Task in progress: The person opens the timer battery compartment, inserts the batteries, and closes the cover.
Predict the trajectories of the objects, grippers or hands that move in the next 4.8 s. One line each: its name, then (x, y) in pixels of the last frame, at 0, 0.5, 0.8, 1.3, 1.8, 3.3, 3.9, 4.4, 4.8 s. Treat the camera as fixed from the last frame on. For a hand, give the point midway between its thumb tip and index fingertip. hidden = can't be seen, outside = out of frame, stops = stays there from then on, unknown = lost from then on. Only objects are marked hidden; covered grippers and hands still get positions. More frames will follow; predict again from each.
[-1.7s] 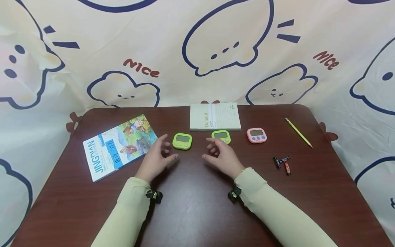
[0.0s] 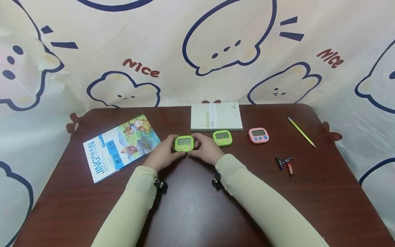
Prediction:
green digital timer: (184, 143) (187, 145) (191, 147) (202, 151) (207, 152) (210, 155) stops
left hand: (178, 145) (181, 147) (183, 148) (193, 152) (198, 153) (202, 156) (200, 157) stops
right hand: (185, 144) (188, 145) (193, 147) (204, 153) (210, 153) (211, 155) (212, 156) (210, 157) (214, 155)

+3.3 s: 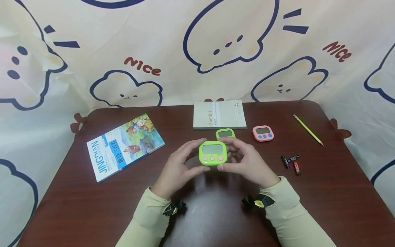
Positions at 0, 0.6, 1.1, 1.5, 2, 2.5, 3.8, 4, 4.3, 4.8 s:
green digital timer: (212, 153) (213, 156) (213, 157) (212, 156) (212, 156) (215, 158) (213, 163) stops
left hand: (204, 154) (202, 155) (203, 158) (203, 158) (203, 158) (206, 159) (208, 164) stops

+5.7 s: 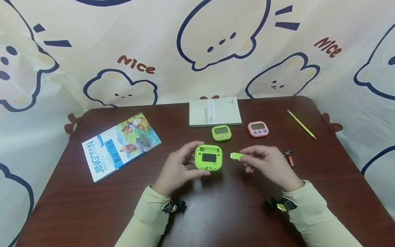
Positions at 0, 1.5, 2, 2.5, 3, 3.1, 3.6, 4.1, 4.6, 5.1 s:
green battery cover: (238, 156) (241, 172) stops
red battery: (291, 161) (291, 161) (291, 161) (291, 161) (290, 161) (290, 161) (290, 161) (291, 160) (283, 157) (264, 153)
right hand: (236, 158) (241, 171) (240, 170) (247, 169) (272, 163) (276, 163) (286, 164) (288, 163) (280, 160) (262, 156)

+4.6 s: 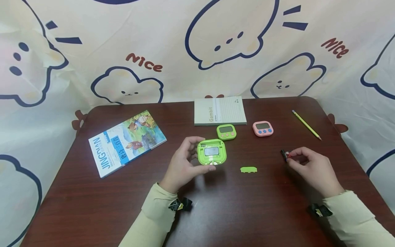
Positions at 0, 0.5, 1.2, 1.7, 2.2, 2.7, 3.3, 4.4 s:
red battery: (289, 156) (271, 151) (236, 145) (218, 146) stops
left hand: (205, 154) (206, 154) (207, 155) (208, 155) (208, 156) (209, 157) stops
right hand: (285, 159) (267, 155) (234, 146) (217, 144) (221, 141) (220, 145) (219, 148) (238, 162)

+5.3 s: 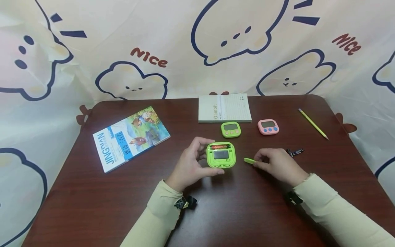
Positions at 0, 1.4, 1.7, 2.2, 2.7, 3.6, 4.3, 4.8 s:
green battery cover: (251, 161) (227, 142) (223, 147) (223, 148) (226, 147) (226, 148) (222, 146) (219, 143)
right hand: (251, 164) (229, 141) (222, 145) (222, 147) (223, 145) (223, 147) (219, 148) (218, 155)

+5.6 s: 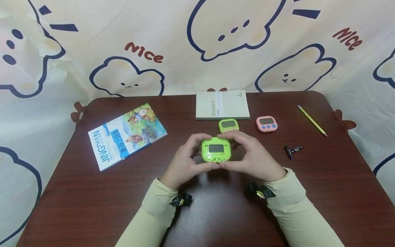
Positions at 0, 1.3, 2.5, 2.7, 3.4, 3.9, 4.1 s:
right hand: (215, 151) (215, 146) (218, 141) (219, 141) (223, 136) (217, 150) (218, 150)

